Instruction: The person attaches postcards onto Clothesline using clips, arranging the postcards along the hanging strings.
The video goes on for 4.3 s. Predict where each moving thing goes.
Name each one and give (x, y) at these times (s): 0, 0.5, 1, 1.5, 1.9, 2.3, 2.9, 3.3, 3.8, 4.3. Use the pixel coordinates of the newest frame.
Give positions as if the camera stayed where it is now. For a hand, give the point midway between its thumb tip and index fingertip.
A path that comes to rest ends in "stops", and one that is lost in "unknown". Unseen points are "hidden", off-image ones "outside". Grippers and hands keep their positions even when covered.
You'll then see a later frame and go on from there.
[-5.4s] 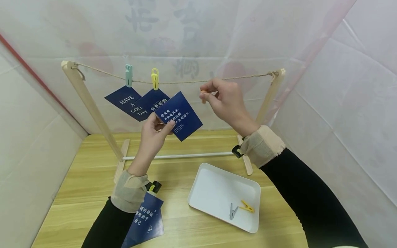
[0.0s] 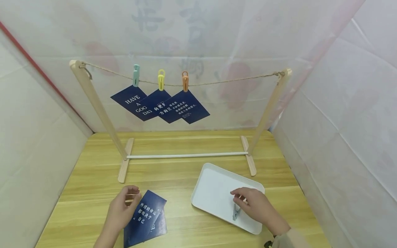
navy postcard with three-line quotation: (147, 214) (147, 213) (148, 213) (147, 211) (148, 212) (147, 205) (150, 205) (153, 195) (160, 185) (164, 183)
gray clothespin: (236, 211) (236, 211) (236, 209) (237, 206) (237, 204) (244, 195) (250, 191) (247, 193) (246, 192) (248, 187)
left hand: (140, 194) (146, 205) (149, 209) (150, 205) (148, 203) (142, 192) (141, 193) (137, 194) (143, 182) (149, 178)
right hand: (236, 199) (235, 211) (233, 215) (232, 212) (234, 206) (244, 194) (252, 190) (250, 191) stops

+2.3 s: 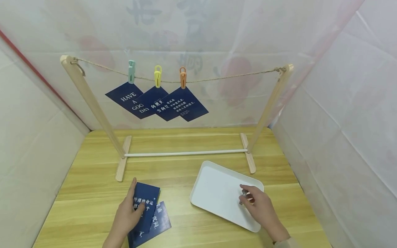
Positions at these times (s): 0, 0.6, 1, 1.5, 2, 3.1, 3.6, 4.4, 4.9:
navy postcard with three-line quotation: (144, 206) (146, 207) (150, 196) (157, 186) (161, 184) (162, 180) (164, 176) (168, 167) (173, 159)
gray clothespin: (244, 196) (251, 192) (248, 193) (246, 192) (248, 187) (247, 177) (247, 169) (244, 154) (241, 142)
left hand: (139, 193) (138, 194) (134, 195) (140, 183) (146, 178) (150, 176) (151, 171) (156, 163) (162, 154)
right hand: (244, 194) (253, 190) (250, 191) (248, 192) (249, 189) (249, 176) (248, 169) (244, 154) (241, 142)

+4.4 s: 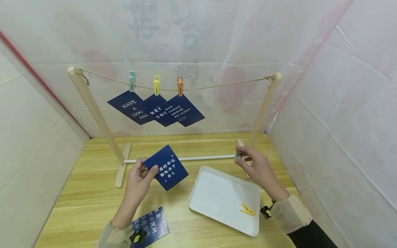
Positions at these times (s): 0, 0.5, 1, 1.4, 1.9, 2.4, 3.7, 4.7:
navy postcard with three-line quotation: (166, 167) (171, 160) (174, 154) (177, 151) (181, 145) (182, 141) (187, 133) (189, 128)
gray clothespin: (238, 155) (235, 144) (231, 136) (228, 131) (225, 125) (224, 119) (217, 99) (212, 90)
left hand: (155, 166) (161, 157) (165, 151) (167, 147) (171, 140) (171, 136) (176, 130) (178, 124)
right hand: (239, 156) (236, 145) (232, 136) (230, 132) (225, 125) (224, 119) (217, 98) (212, 86)

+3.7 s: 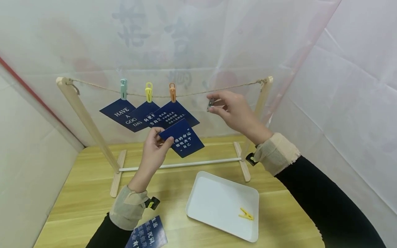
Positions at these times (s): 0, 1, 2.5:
navy postcard with three-line quotation: (182, 138) (183, 133) (187, 125)
gray clothespin: (210, 104) (204, 95) (200, 91)
left hand: (170, 136) (172, 130) (177, 122)
right hand: (210, 102) (205, 91) (203, 86)

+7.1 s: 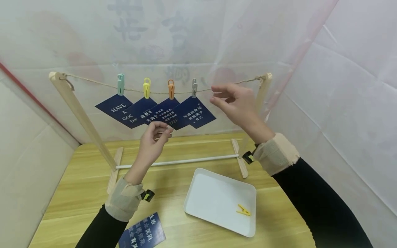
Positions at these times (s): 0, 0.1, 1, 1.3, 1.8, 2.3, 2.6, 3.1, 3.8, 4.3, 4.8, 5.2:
left hand: (169, 128) (166, 131) (144, 167) (142, 179) (144, 190) (148, 202) (151, 207) (152, 211) (152, 217) (149, 217) (145, 214) (145, 212)
right hand: (214, 93) (219, 98) (241, 153) (242, 169) (241, 185) (240, 198) (237, 203) (234, 212) (237, 213) (239, 215) (237, 214) (236, 210)

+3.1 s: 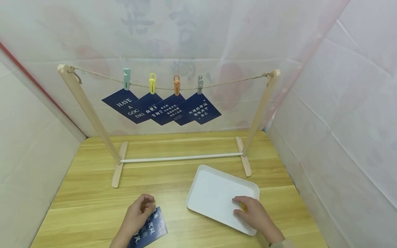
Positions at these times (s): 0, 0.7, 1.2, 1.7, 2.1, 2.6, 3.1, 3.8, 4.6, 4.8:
navy postcard with large Chinese text: (148, 227) (147, 227) (145, 227) (145, 229) (146, 226) (148, 224) (149, 219) (158, 193) (167, 186) (169, 182)
golden yellow clothespin: (244, 208) (244, 208) (241, 208) (241, 208) (240, 207) (242, 206) (244, 206) (245, 197) (247, 184) (248, 182)
left hand: (155, 205) (155, 211) (152, 211) (149, 208) (149, 207) (153, 216) (153, 204) (152, 184) (161, 180) (161, 181)
right hand: (237, 210) (240, 211) (242, 213) (240, 212) (239, 208) (241, 210) (241, 210) (242, 201) (244, 186) (246, 184)

